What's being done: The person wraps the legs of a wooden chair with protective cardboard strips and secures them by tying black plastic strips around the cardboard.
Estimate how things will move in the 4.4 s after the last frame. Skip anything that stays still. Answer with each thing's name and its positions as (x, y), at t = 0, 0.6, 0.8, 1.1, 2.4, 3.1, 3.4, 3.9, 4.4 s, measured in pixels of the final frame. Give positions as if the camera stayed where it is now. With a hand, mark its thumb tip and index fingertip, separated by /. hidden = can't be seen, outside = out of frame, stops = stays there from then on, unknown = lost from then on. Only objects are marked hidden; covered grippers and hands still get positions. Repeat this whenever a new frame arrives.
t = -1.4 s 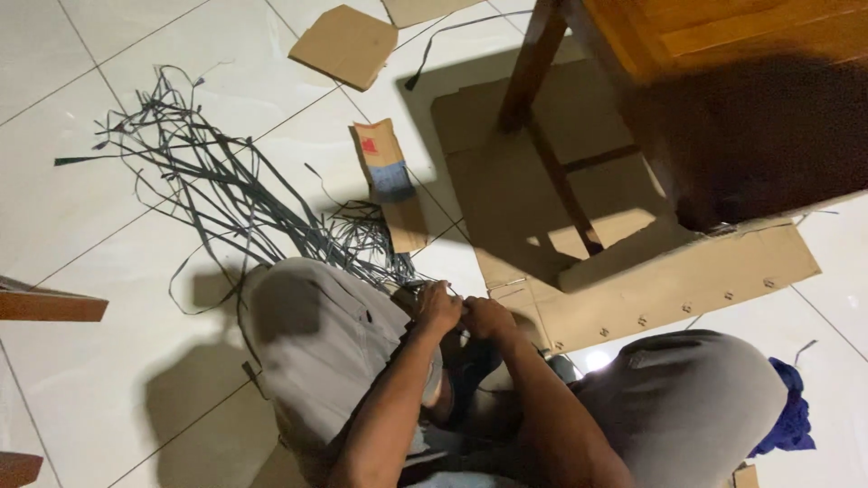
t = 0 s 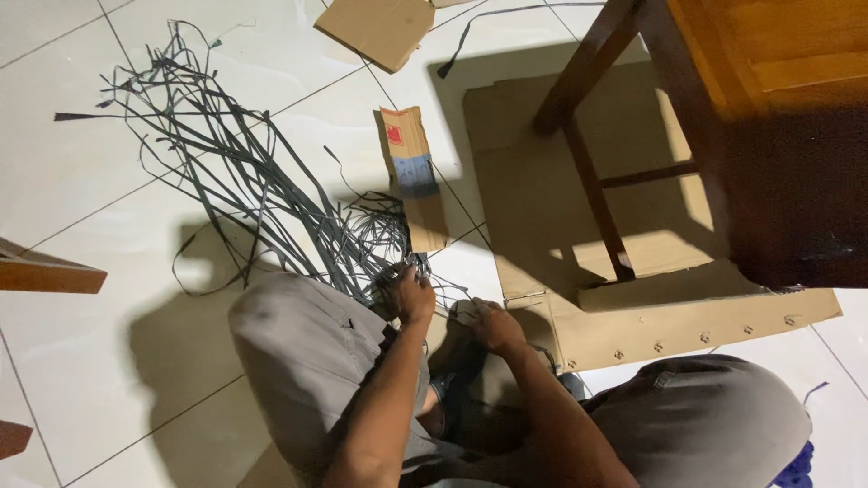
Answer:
short black plastic strip: (445, 287) (485, 259) (490, 259) (488, 257) (687, 332) (709, 288) (686, 282) (696, 280) (696, 279)
left hand: (424, 280)/(422, 271) (463, 247)/(458, 240) (477, 254)/(471, 246) (464, 243)/(456, 238) (703, 294)/(663, 291) (689, 279)/(682, 259) (672, 244)/(691, 257) (692, 264)/(702, 253) (693, 228)/(678, 238)
right hand: (473, 320)/(471, 309) (520, 263)/(512, 257) (510, 258)/(498, 257) (514, 269)/(504, 273) (701, 356)/(694, 348) (763, 301)/(777, 270) (720, 293)/(763, 267) (720, 302)/(768, 274) (718, 302)/(770, 273)

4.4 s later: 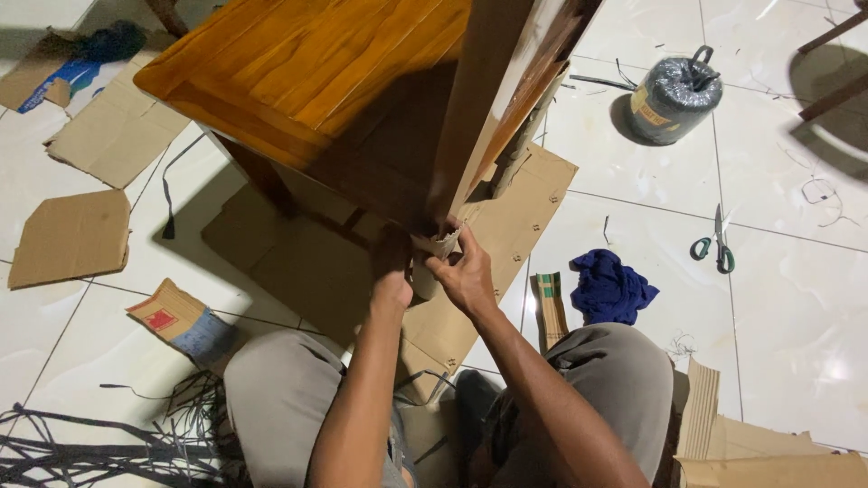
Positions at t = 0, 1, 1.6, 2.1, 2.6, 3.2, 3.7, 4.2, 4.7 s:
short black plastic strip: (423, 252) (422, 268) (423, 281) (427, 283) (432, 276) (435, 277) (432, 274) (430, 271) (430, 267)
left hand: (397, 218)/(403, 226) (414, 268)/(408, 266) (436, 276)/(437, 284) (435, 279)/(436, 284) (432, 284)/(431, 283) (431, 293)/(434, 281) (422, 287)/(426, 286) (422, 271)/(427, 274) (401, 262)/(425, 264)
right hand: (433, 265)/(445, 218) (435, 269)/(465, 244) (440, 284)/(434, 279) (431, 298)/(425, 300) (450, 285)/(449, 281) (437, 271)/(435, 282) stops

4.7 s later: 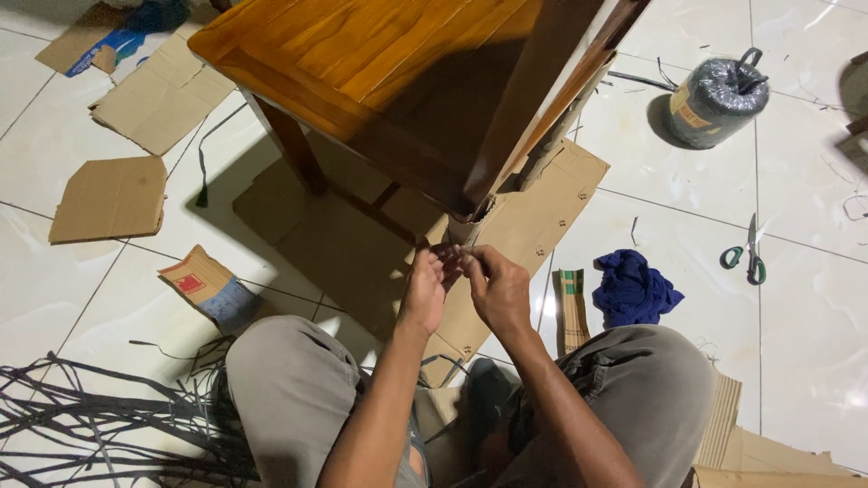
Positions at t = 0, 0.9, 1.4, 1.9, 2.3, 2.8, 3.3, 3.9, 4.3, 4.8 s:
left hand: (426, 244)/(451, 248) (460, 265)/(460, 257) (431, 248)/(435, 263) (440, 259)/(443, 259) (446, 263)/(458, 267) (441, 257)/(455, 259) (442, 262)/(455, 255) (432, 247)/(437, 264) (459, 248)/(454, 259) (454, 251)/(448, 259)
right hand: (468, 259)/(464, 258) (470, 264)/(465, 259) (489, 253)/(484, 250) (494, 246)/(494, 245) (488, 245)/(482, 238) (493, 243)/(481, 238) (468, 254)/(460, 242) (464, 250)/(460, 243) (466, 251)/(460, 247) (466, 251)/(470, 244)

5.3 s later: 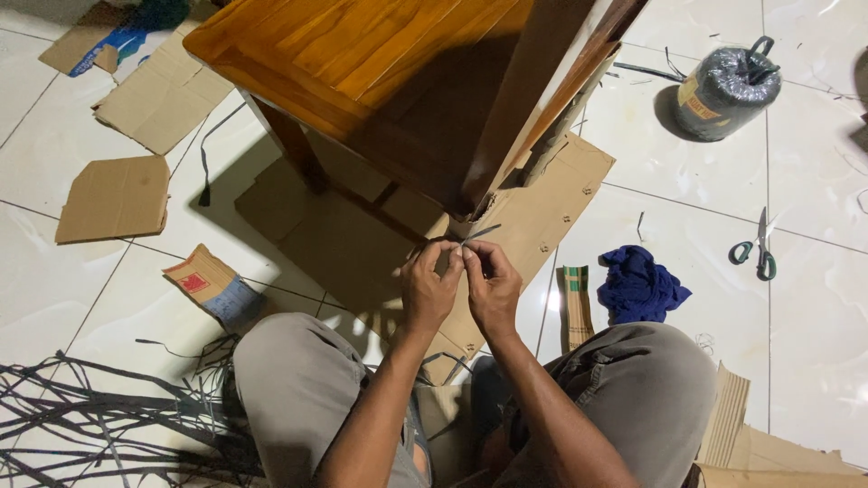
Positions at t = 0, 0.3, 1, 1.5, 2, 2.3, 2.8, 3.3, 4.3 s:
left hand: (455, 254)/(457, 252) (457, 254)/(460, 251) (457, 250)/(451, 245) (442, 246)/(442, 250) (444, 242)/(445, 243) (437, 248)/(440, 243) (463, 254)/(442, 245) (459, 256)/(435, 235) (457, 297)/(453, 284)
right hand: (467, 253)/(465, 247) (464, 257)/(462, 247) (466, 255)/(461, 251) (472, 252)/(473, 249) (473, 253)/(476, 255) (473, 254)/(473, 258) (467, 265)/(468, 267) (468, 275)/(468, 279) (477, 305)/(478, 309)

